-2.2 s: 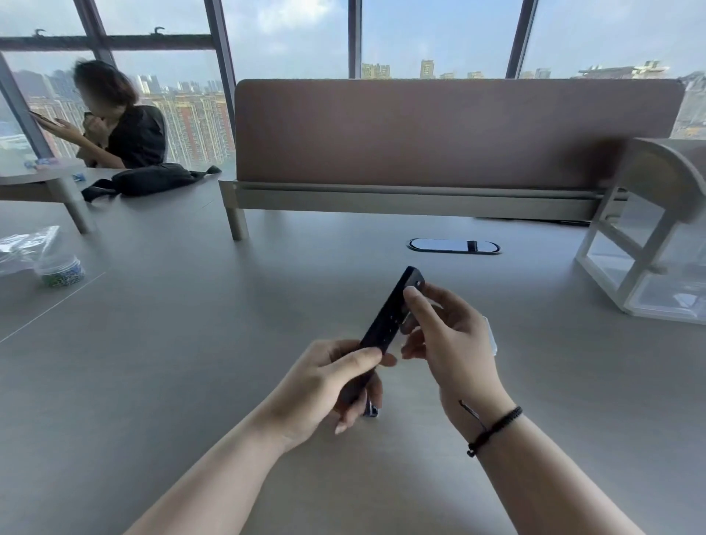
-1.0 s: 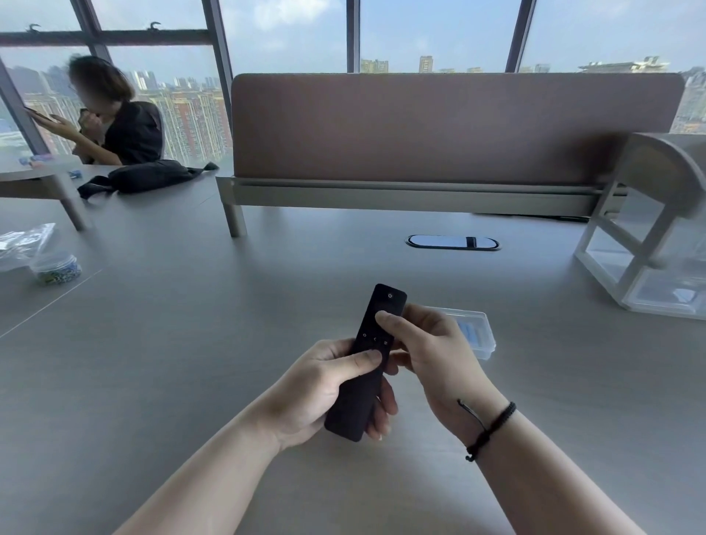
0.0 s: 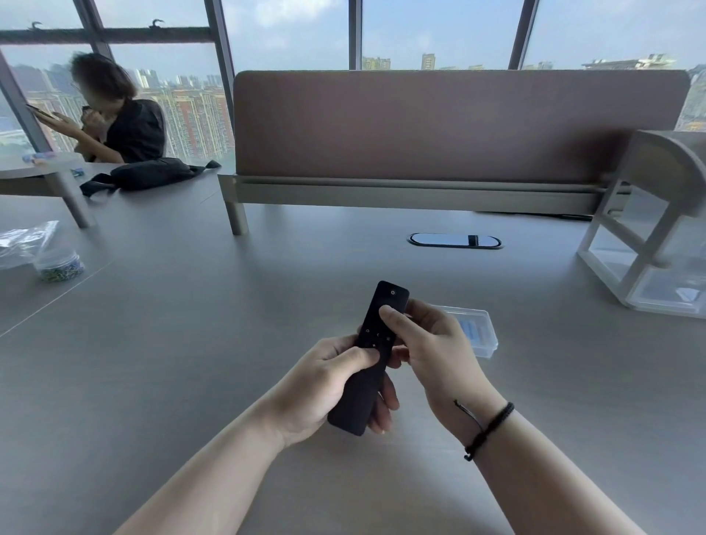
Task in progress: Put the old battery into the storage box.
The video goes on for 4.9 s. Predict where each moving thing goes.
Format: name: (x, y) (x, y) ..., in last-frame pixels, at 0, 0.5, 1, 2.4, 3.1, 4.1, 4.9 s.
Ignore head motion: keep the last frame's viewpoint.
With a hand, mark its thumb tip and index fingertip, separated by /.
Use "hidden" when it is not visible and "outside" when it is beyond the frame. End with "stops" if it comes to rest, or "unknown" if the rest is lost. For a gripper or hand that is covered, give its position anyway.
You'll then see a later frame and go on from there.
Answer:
black remote control: (370, 356) (369, 357) (357, 356) (363, 361) (356, 352) (303, 350) hidden
left hand: (379, 349)/(392, 366) (376, 346)/(390, 372) (364, 321)/(381, 370) (381, 339)/(394, 366) (371, 331)/(380, 362) (320, 343)/(303, 318) (330, 321)/(337, 316)
right hand: (384, 310)/(373, 326) (384, 306)/(376, 329) (377, 313)/(364, 332) (377, 318)/(370, 330) (374, 304)/(366, 321) (351, 427)/(353, 362) (352, 412)/(350, 377)

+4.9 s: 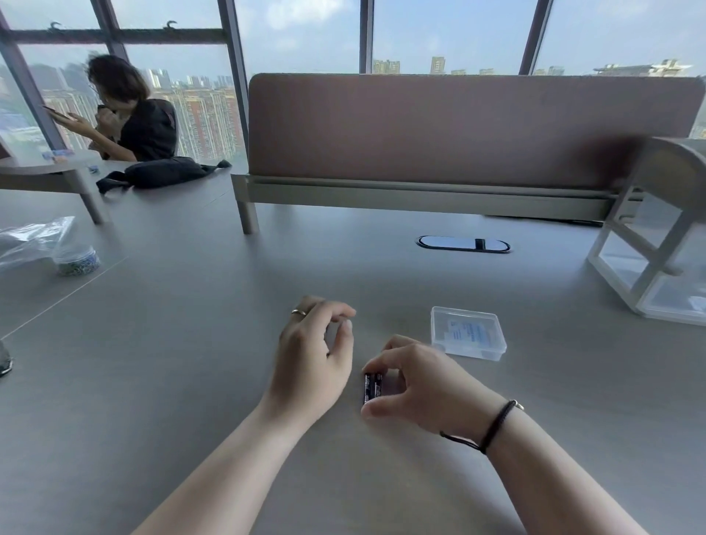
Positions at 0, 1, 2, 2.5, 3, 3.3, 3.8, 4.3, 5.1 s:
pair of black batteries: (373, 387) (363, 338) (368, 339) (367, 336) (369, 339) (376, 348) (380, 358) (401, 371) (407, 376)
small clear plastic box with hinged lid: (467, 333) (467, 333) (436, 330) (431, 333) (444, 335) (453, 343) (458, 350) (433, 380) (433, 366)
left hand: (341, 320)/(348, 315) (360, 348)/(383, 339) (414, 334)/(387, 301) (411, 328)/(401, 332) (413, 336)/(408, 333) (421, 368)/(412, 335) (437, 388)/(415, 338) (418, 368)/(413, 354) (444, 429)/(420, 301)
right hand: (361, 410)/(359, 376) (400, 338)/(424, 307) (409, 354)/(412, 321) (416, 337)/(400, 328) (423, 330)/(414, 331) (453, 300)/(434, 314) (455, 300)/(446, 319) (429, 321)/(434, 354) (434, 315)/(435, 350)

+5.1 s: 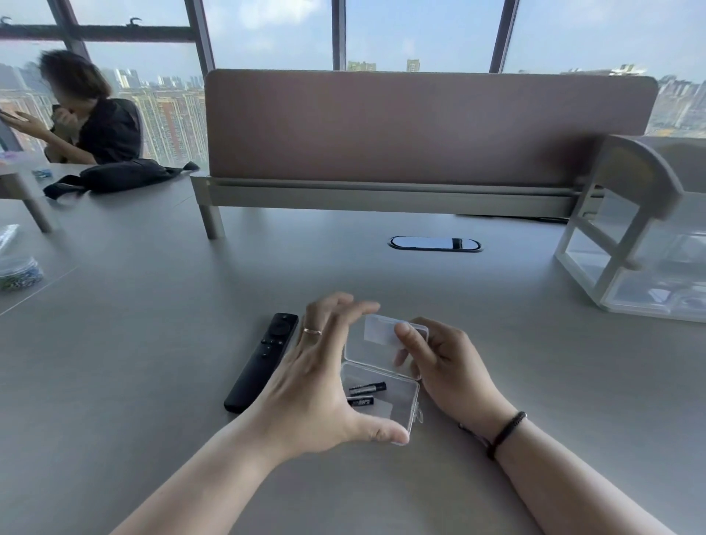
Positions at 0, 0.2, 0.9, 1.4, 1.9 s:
pair of black batteries: (363, 395) (363, 395) (375, 364) (370, 361) hidden
small clear plastic box with hinged lid: (383, 383) (382, 376) (379, 368) (378, 365) (377, 346)
left hand: (407, 443)/(381, 307) (396, 429)/(373, 293) (386, 404)/(378, 363) (389, 401)/(375, 371) (378, 379)/(378, 337)
right hand: (397, 321)/(401, 357) (409, 314)/(400, 348) (373, 384)/(366, 355) (373, 389)/(383, 371) (385, 365)/(384, 349)

